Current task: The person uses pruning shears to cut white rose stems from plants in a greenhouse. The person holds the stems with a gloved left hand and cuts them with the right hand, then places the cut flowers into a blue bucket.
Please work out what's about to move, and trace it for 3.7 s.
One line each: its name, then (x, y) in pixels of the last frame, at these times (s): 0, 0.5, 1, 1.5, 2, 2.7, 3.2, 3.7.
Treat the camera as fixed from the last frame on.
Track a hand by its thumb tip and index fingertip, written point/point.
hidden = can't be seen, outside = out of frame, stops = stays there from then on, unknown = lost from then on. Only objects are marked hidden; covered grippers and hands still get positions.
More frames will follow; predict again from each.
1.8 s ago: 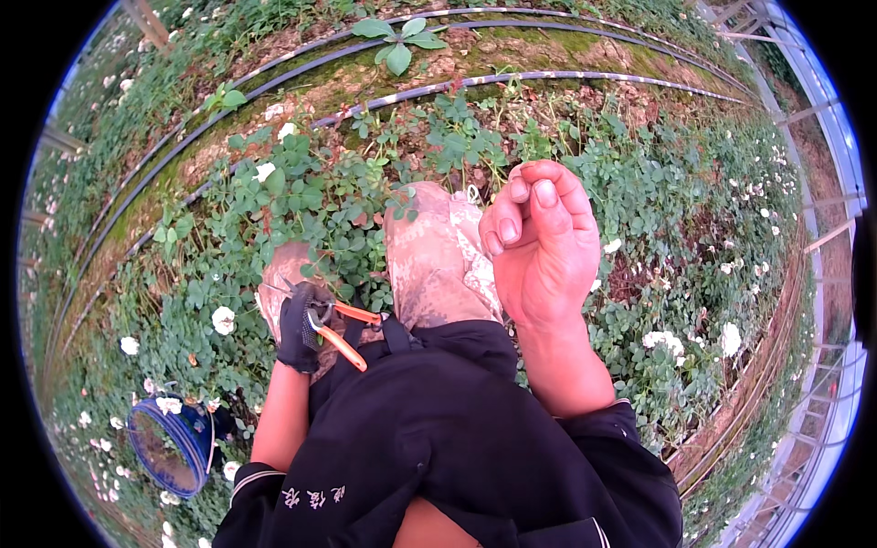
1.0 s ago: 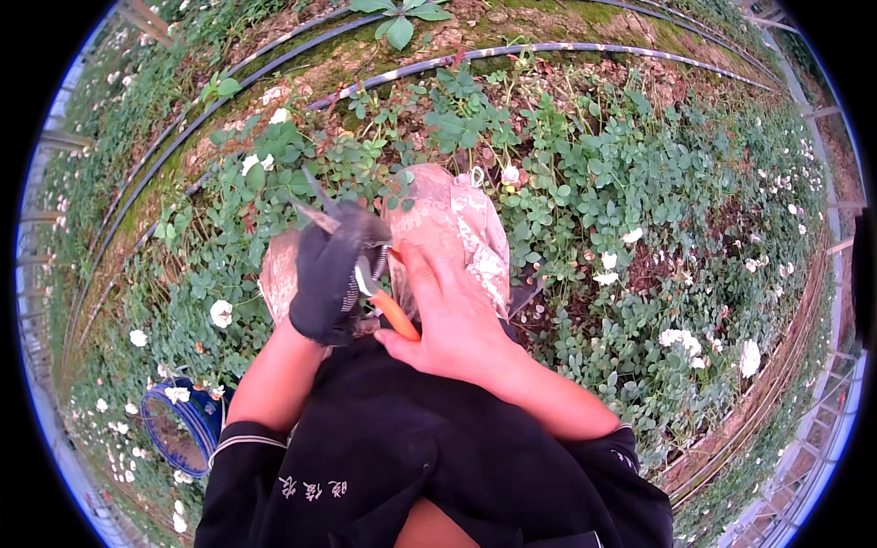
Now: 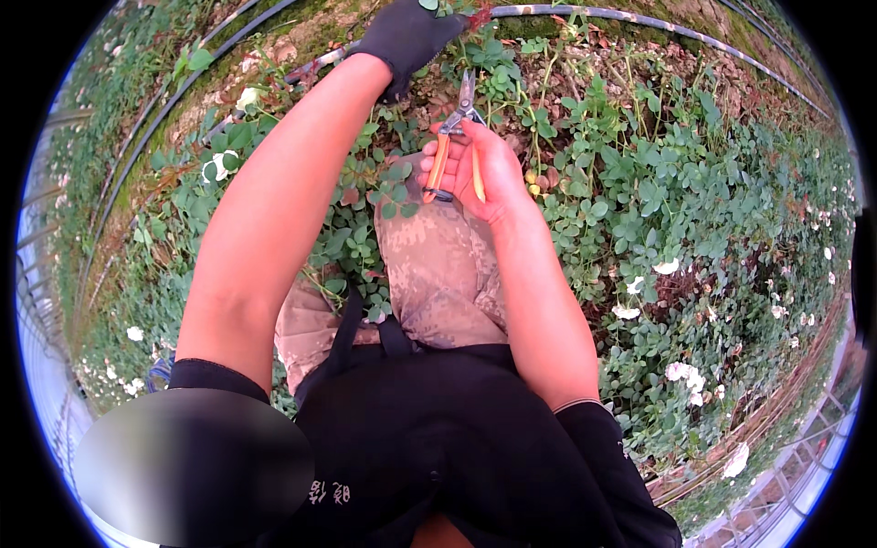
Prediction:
orange-handled pruning shears: (459, 126) (454, 115) (457, 110) (494, 155) (485, 136) (488, 127) (509, 155) (514, 157)
bunch of leafy rose stems with white bud: (449, 22) (460, 28) (438, 23) (437, 71) (462, 62) (452, 53) (380, 88) (525, 100)
left hand: (465, 22)/(437, 27) (466, 15)/(444, 19) outside (462, 85)/(434, 85) (487, 78)/(444, 80) (476, 66)/(440, 67) (408, 90)/(415, 73) (511, 113)/(500, 107)
right hand: (465, 119)/(435, 127) (463, 107)/(433, 116) (459, 111)/(428, 115) (498, 165)/(471, 180) (489, 140)/(464, 156) (484, 132)/(466, 151) (505, 168)/(517, 176) (507, 162)/(518, 167)

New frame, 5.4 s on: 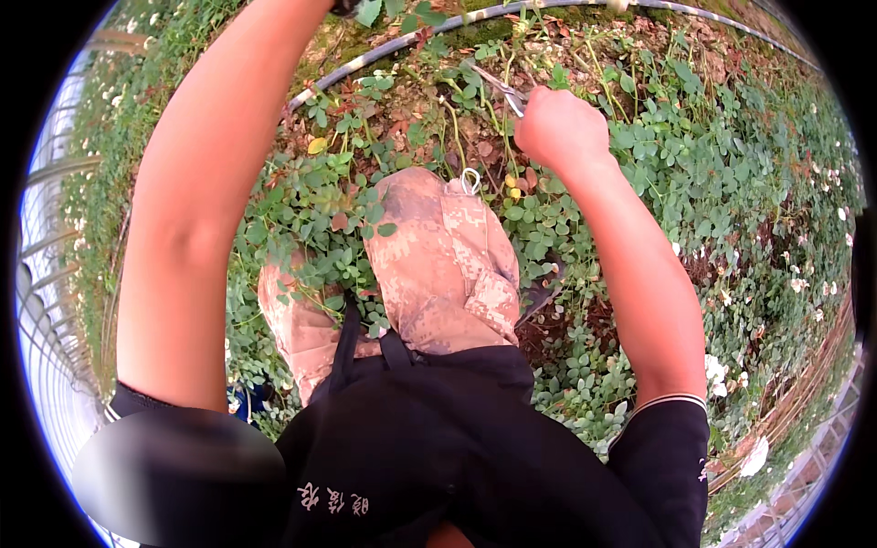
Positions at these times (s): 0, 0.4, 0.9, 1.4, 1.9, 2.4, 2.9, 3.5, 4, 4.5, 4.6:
orange-handled pruning shears: (515, 100) (477, 75) (480, 76) (442, 130) (436, 128) (448, 117) (443, 106) (521, 112) (514, 87) (486, 71) (514, 81)
bunch of leafy rose stems with white bud: (391, 11) outside (463, 27) (397, 25) (414, 41) (369, 29) (418, 34) (399, 26) (431, 37) (467, 23) outside
left hand: outside (369, 26)/(373, 4) (438, 41)/(430, 33) (388, 47)/(374, 37) (406, 64)/(386, 52) (370, 28)/(376, 34) (421, 51)/(408, 33) (404, 42)/(404, 39) (429, 70)/(418, 57) (453, 36)/(451, 25) (425, 2)/outside
right hand: (536, 124)/(538, 119) (504, 95)/(508, 95) (507, 93)/(509, 93) (435, 141)/(427, 162) (423, 139)/(419, 159) (444, 127)/(423, 148) (434, 119)/(421, 139) (517, 125)/(544, 133) (513, 99)/(544, 100) (509, 80)/(520, 85) (524, 91)/(538, 96)

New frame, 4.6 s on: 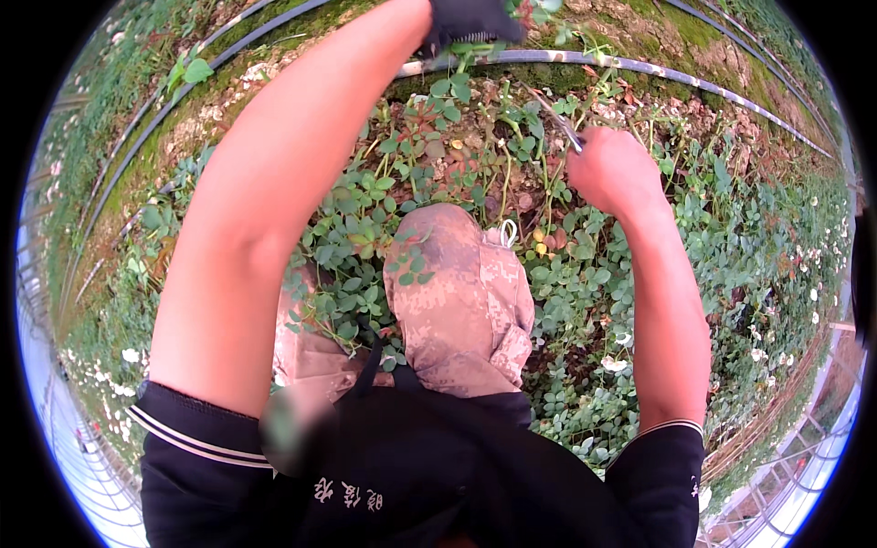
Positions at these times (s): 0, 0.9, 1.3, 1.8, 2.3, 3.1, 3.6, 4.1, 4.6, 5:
orange-handled pruning shears: (574, 141) (460, 174) (450, 160) (479, 182) (496, 209) (515, 204) (595, 209) (411, 155) (418, 157) (412, 143)
bunch of leafy rose stems with white bud: (528, 16) (449, 73) (452, 86) (493, 118) (368, 99) (414, 213) (419, 217) (407, 205) (401, 208) hidden
left hand: (510, 24)/(505, 16) (429, 96)/(419, 79) (431, 120)/(420, 100) (459, 126)/(458, 119) (381, 115)/(352, 102) (406, 228)/(395, 211) (410, 228)/(401, 207) (414, 215)/(417, 203) (408, 224)/(401, 211) (419, 217)/(416, 195)
right hand: (585, 158)/(591, 162) (460, 199)/(485, 188) (446, 184)/(477, 167) (470, 193)/(492, 194) (482, 222)/(488, 239) (512, 225)/(540, 216) (583, 230)/(600, 215) (421, 152)/(379, 169) (427, 156)/(387, 173) (423, 138)/(377, 150)

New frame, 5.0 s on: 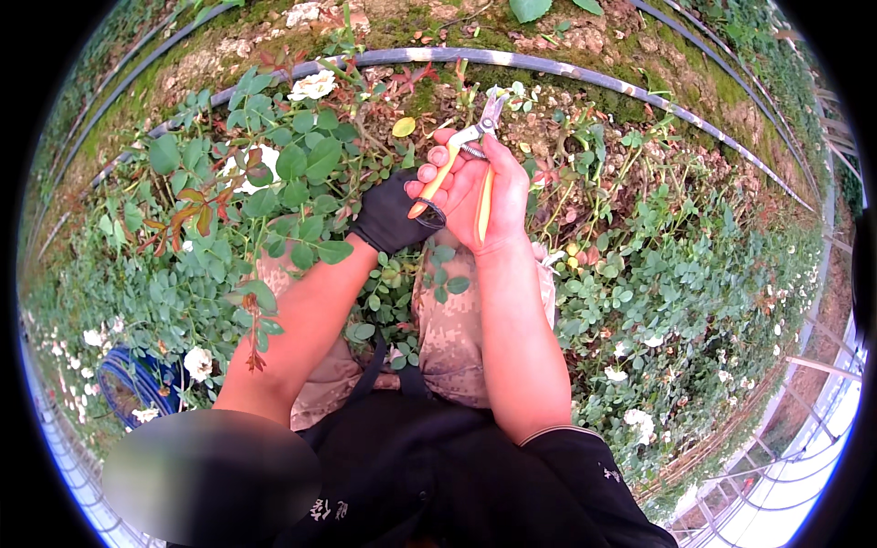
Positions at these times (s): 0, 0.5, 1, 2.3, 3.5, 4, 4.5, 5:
orange-handled pruning shears: (480, 134) (470, 173) (460, 158) (577, 245) (371, 162) (364, 169) (329, 187) (301, 185)
bunch of leafy rose stems with white bud: hidden hidden hidden (438, 207) (241, 184) (265, 205) (212, 73) hidden
left hand: (446, 211)/(445, 186) (432, 213)/(429, 200) (436, 202)/(440, 195) (434, 213)/(424, 185) (255, 195)/(242, 195) (277, 221)/(260, 204) (207, 96)/(194, 73) (283, 14)/outside
right hand: (491, 133)/(438, 132) (476, 179)/(431, 202) (460, 165)/(425, 181) (577, 254)/(534, 248) (358, 179)/(364, 193) (354, 188)/(365, 206) (326, 194)/(310, 224) (314, 178)/(271, 206)

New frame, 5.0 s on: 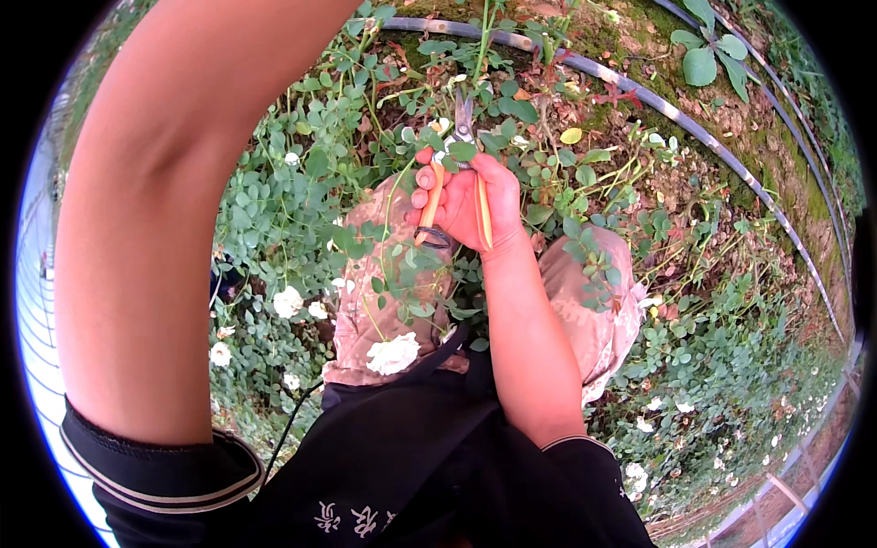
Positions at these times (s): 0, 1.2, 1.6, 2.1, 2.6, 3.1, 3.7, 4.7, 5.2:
orange-handled pruning shears: (459, 147) (451, 134) (426, 133) (434, 136) (595, 222) (554, 331) (553, 356) (500, 158) (452, 165)
bunch of leafy rose stems with white bud: hidden outside (314, 8) (302, 10) (50, 393) (148, 285) (148, 285) hidden hidden
left hand: outside (341, 11)/(330, 3) (290, 45)/(286, 35) (279, 41)/(274, 36) (61, 358)/(59, 361) (178, 275)/(173, 269) (482, 189)/(474, 129) (565, 204)/(534, 155) (552, 208)/(519, 160)
right hand: (475, 145)/(419, 154) (459, 141)/(406, 152) (433, 140)/(383, 148) (425, 137)/(406, 163) (592, 226)/(562, 224) (532, 342)/(527, 331) (532, 370)/(527, 335) (496, 171)/(507, 197) (458, 163)/(415, 188)

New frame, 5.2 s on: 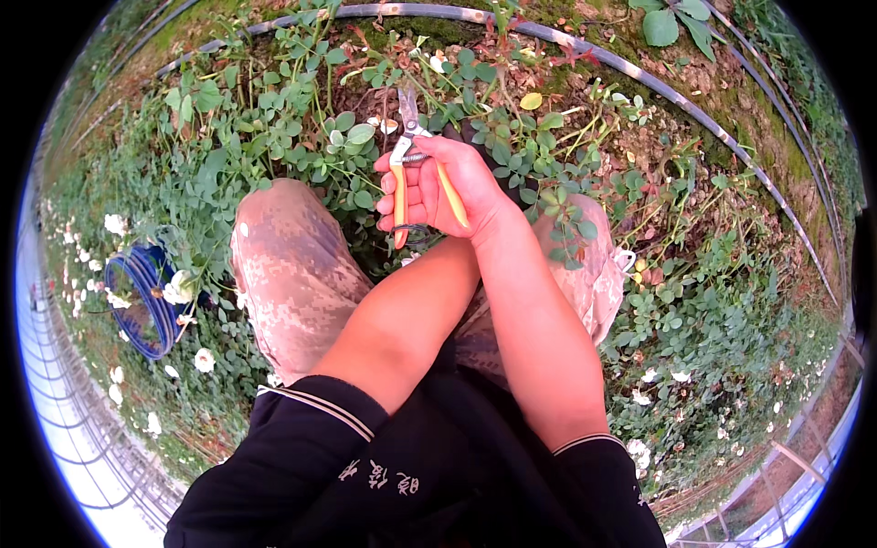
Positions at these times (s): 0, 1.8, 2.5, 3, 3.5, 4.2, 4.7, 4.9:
orange-handled pruning shears: (411, 138) (414, 150) (625, 231) (582, 55) (559, 50) (564, 49) (583, 49) (677, 116)
short rose stem with reddish leaves: (503, 25) (503, 25) (503, 25) (501, 15) (501, 13) (500, 2) outside outside
left hand: (522, 178)/(484, 133) (538, 180)/(497, 138) (440, 123)/(427, 85) (474, 17)/(476, 9) (477, 12)/(478, 12) outside outside outside
right hand: (417, 136)/(376, 165) (405, 173)/(404, 188) (602, 239)/(617, 212) (622, 80)/(610, 38) (596, 75)/(586, 32) (604, 69)/(591, 35) (617, 64)/(614, 48) (668, 134)/(671, 133)

